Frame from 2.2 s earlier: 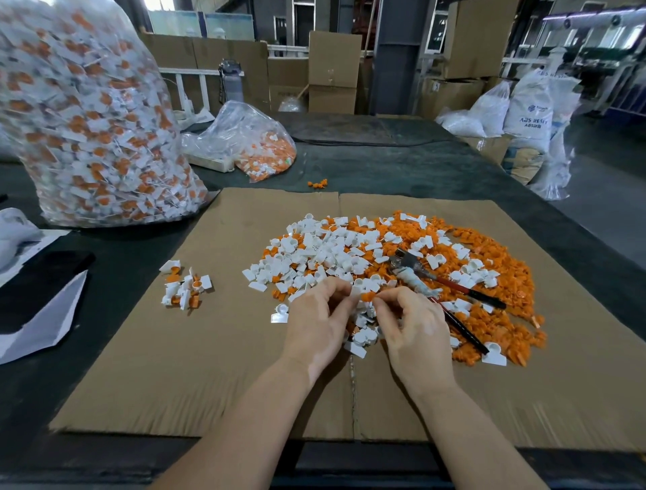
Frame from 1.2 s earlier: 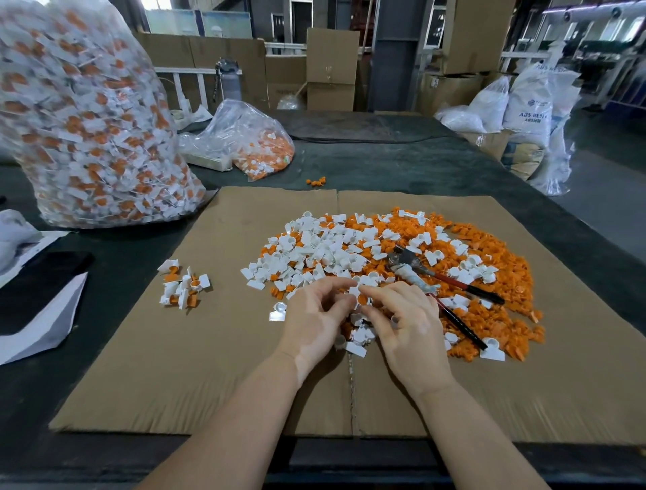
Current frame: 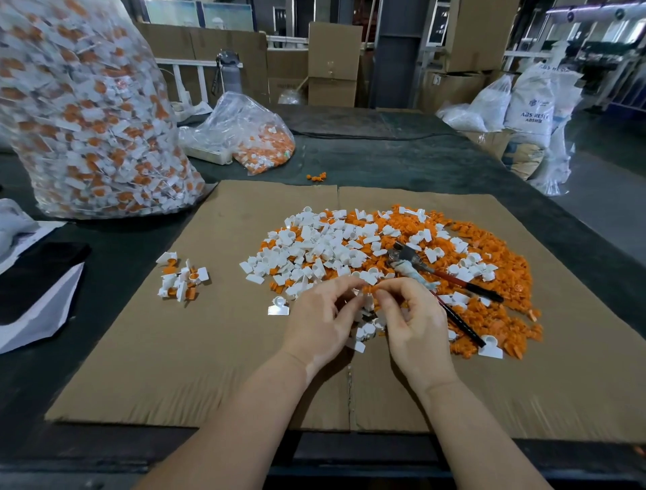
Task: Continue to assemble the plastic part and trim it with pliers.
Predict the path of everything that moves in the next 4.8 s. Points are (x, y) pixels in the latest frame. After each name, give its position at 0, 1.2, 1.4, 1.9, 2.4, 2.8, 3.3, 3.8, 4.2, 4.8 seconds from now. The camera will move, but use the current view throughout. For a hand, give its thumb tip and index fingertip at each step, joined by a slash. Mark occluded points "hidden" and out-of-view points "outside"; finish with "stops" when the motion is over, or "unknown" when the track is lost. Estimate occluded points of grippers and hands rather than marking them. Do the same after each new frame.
white plastic clip: (357, 290) (354, 285) (356, 285) (372, 303) (377, 308) (374, 305) (373, 303) (361, 289) (352, 285) (357, 289)
small orange plastic insert: (368, 289) (378, 288) (380, 287) (387, 281) (396, 281) (389, 278) (380, 282) (372, 287) (365, 291) (363, 295)
left hand: (363, 293)/(368, 280) (357, 286)/(363, 276) (360, 287)/(366, 277) (376, 304)/(387, 274) (378, 313)/(386, 274) (378, 308)/(384, 271) (376, 305)/(377, 260) (359, 290)/(363, 275) (355, 285)/(358, 275) (356, 288)/(360, 288)
right hand: (377, 291)/(371, 290) (379, 288)/(375, 291) (382, 287)/(375, 288) (393, 281)/(384, 285) (399, 280)/(389, 283) (395, 280)/(386, 284) (394, 280)/(388, 288) (391, 281)/(387, 286) (372, 291)/(376, 304) (366, 297)/(374, 312)

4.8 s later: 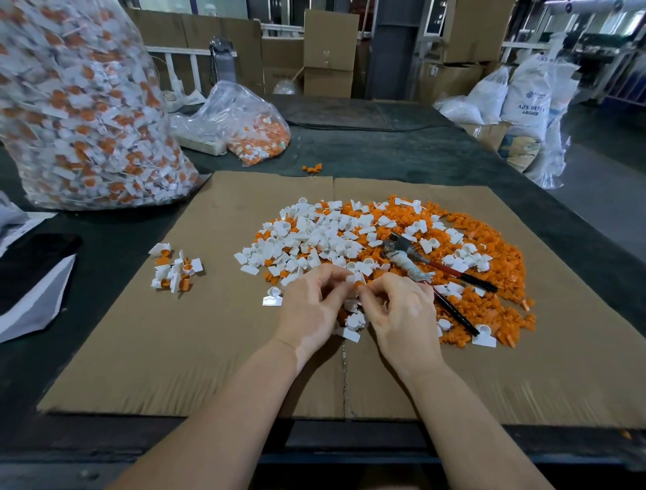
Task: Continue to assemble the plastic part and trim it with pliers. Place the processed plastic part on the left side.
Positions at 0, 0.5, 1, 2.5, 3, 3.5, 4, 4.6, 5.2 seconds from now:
pliers with red and black handles: (423, 270) (423, 270) (412, 265) (383, 267) (386, 280) (384, 280) (416, 270) (423, 273) (423, 273)
white plastic clip: (352, 280) (349, 280) (344, 273) (333, 239) (336, 251) (337, 249) (336, 264) (345, 275) (348, 280)
small orange plastic insert: (358, 285) (357, 284) hidden (340, 238) hidden hidden hidden hidden hidden
left hand: (352, 279)/(356, 278) (349, 279)/(357, 268) (350, 271)/(352, 268) (335, 236)/(337, 238) (340, 247)/(341, 250) (338, 248)/(337, 249) (329, 263)/(338, 252) (343, 286)/(351, 263) (351, 290)/(356, 265)
right hand: (362, 287)/(370, 302) (360, 289)/(354, 273) (406, 271)/(418, 244) (359, 266)/(374, 287) (361, 281)/(380, 296) (357, 278)/(368, 283) (397, 277)/(429, 264) (357, 286)/(353, 283) (359, 286)/(358, 287)

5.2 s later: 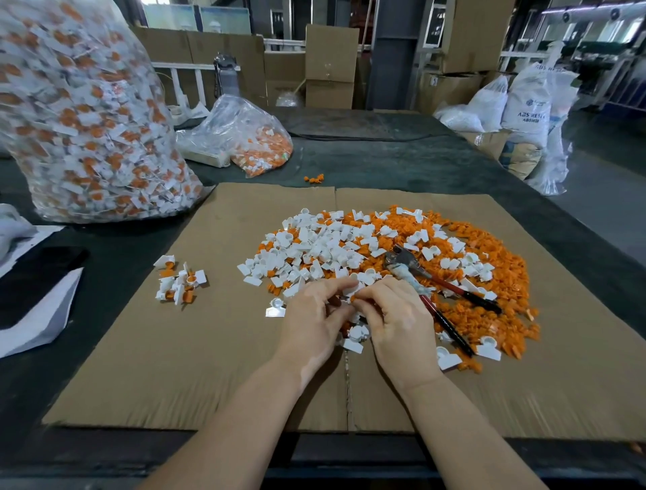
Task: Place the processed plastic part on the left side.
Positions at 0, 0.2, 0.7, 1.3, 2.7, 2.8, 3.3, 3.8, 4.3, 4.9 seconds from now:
white plastic clip: (350, 291) (325, 284) hidden hidden hidden hidden hidden hidden hidden hidden
white plastic clip: hidden hidden hidden (330, 324) (354, 288) (354, 288) stops
small orange plastic insert: hidden hidden hidden hidden (364, 293) (362, 294) (362, 296) (358, 297) (361, 296) (374, 285)
left hand: (353, 301)/(358, 276) (327, 281)/(336, 269) (231, 277)/(231, 265) (348, 326)/(344, 311) (351, 286)/(358, 284) (351, 288)/(357, 285) (356, 294)/(361, 293) (350, 291)/(358, 283) (350, 290)/(355, 283) (357, 291)/(364, 279)
right hand: (361, 296)/(360, 298) (369, 289)/(369, 288) (376, 292)/(373, 293) (347, 330)/(348, 318) (371, 293)/(366, 285) (369, 295)/(365, 289) (363, 297)/(365, 299) (360, 301)/(357, 284) (366, 300)/(364, 294) (380, 288)/(374, 280)

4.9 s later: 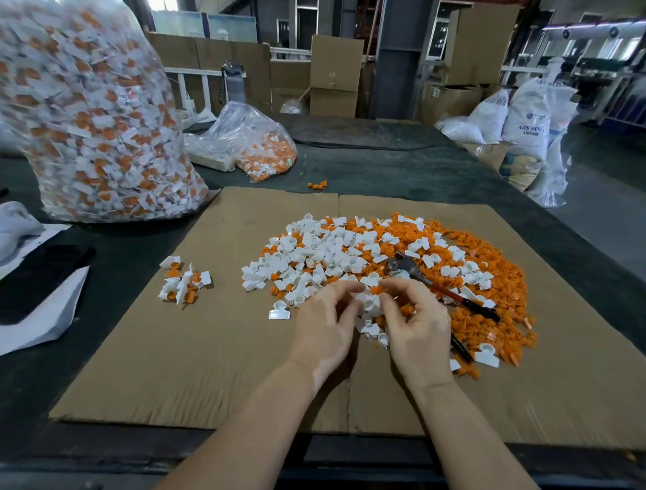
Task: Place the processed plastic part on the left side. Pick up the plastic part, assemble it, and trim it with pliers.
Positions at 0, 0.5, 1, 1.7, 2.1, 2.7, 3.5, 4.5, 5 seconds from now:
pliers with red and black handles: (425, 284) (425, 284) (425, 284) (425, 284) (425, 284) (425, 284) (425, 284) (417, 285) (421, 271)
white plastic clip: (358, 297) (368, 299) (369, 299) (364, 298) (367, 308) (360, 297) (351, 298) (348, 288) (351, 267)
small orange plastic insert: (376, 290) (382, 286) (382, 285) (368, 304) (367, 303) (365, 302) (358, 301) hidden hidden
left hand: (359, 296)/(367, 285) (364, 300)/(375, 274) (367, 300)/(376, 275) (363, 293)/(369, 288) (363, 303)/(371, 295) (356, 297)/(363, 295) (350, 296)/(356, 292) (355, 289)/(352, 287) (358, 266)/(357, 269)
right hand: (382, 293)/(376, 285) (387, 292)/(379, 286) (382, 291)/(376, 290) (374, 312)/(379, 326) (370, 313)/(381, 328) (367, 307)/(373, 321) (360, 306)/(357, 289) (407, 283)/(423, 263) (417, 273)/(440, 273)

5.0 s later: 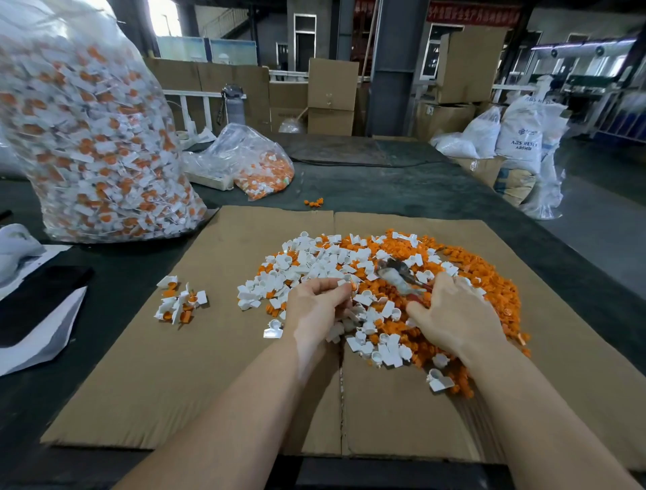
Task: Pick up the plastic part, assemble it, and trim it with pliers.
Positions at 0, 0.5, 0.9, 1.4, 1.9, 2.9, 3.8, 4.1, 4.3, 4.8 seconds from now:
pliers with red and black handles: (412, 289) (375, 300) (374, 303) (398, 292) (410, 301) stops
white plastic clip: (344, 285) (330, 275) (332, 278) (249, 281) (297, 282) (236, 289) hidden hidden hidden hidden
small orange plastic insert: hidden hidden hidden hidden (301, 286) (237, 295) hidden hidden hidden hidden
white plastic clip: hidden hidden hidden hidden hidden hidden hidden (374, 318) (340, 307) (346, 311)
left hand: (351, 284)/(350, 287) (332, 277)/(328, 277) (334, 281)/(330, 281) (242, 271)/(241, 265) (293, 279)/(299, 273) (232, 280)/(241, 276) (448, 370)/(439, 356) (378, 310)/(380, 299) (340, 299)/(344, 292) (346, 304)/(348, 298)
right hand: (409, 290)/(432, 290) (371, 307)/(380, 330) (362, 305)/(375, 323) (384, 296)/(406, 294) (396, 307)/(428, 287) (385, 305)/(384, 290) (423, 297)/(414, 290) (414, 307)/(407, 303) (396, 318)/(389, 315) (377, 309)/(383, 305)

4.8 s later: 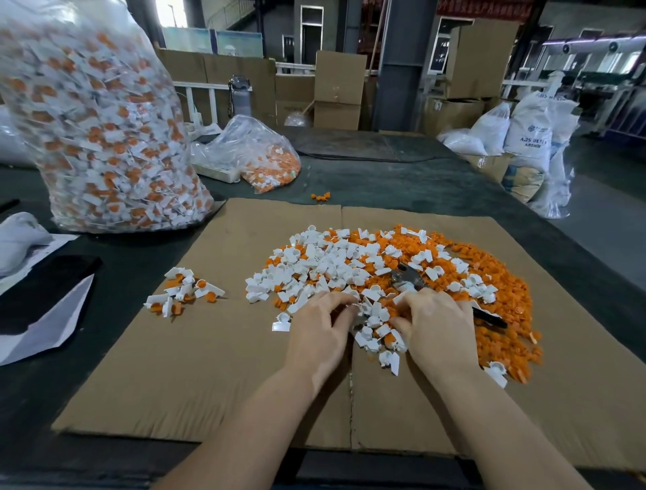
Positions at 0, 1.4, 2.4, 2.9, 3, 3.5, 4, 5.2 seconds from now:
pliers with red and black handles: (420, 289) (420, 289) (420, 289) (420, 289) (420, 289) (420, 289) (420, 293) (385, 285)
white plastic clip: (355, 306) (360, 298) (365, 304) (358, 303) (358, 303) (356, 303) (353, 302) (337, 263)
left hand: (355, 299)/(358, 293) (360, 299)/(363, 297) (364, 306)/(366, 308) (360, 304)/(369, 291) (360, 304)/(368, 291) (364, 304)/(367, 296) (360, 304)/(363, 296) (340, 260)/(338, 255)
right hand: (387, 304)/(392, 300) (374, 309)/(373, 310) (372, 307)/(376, 316) (370, 312)/(367, 293) (370, 312)/(366, 295) (369, 313)/(365, 296) (426, 293)/(442, 277) (379, 296)/(383, 318)

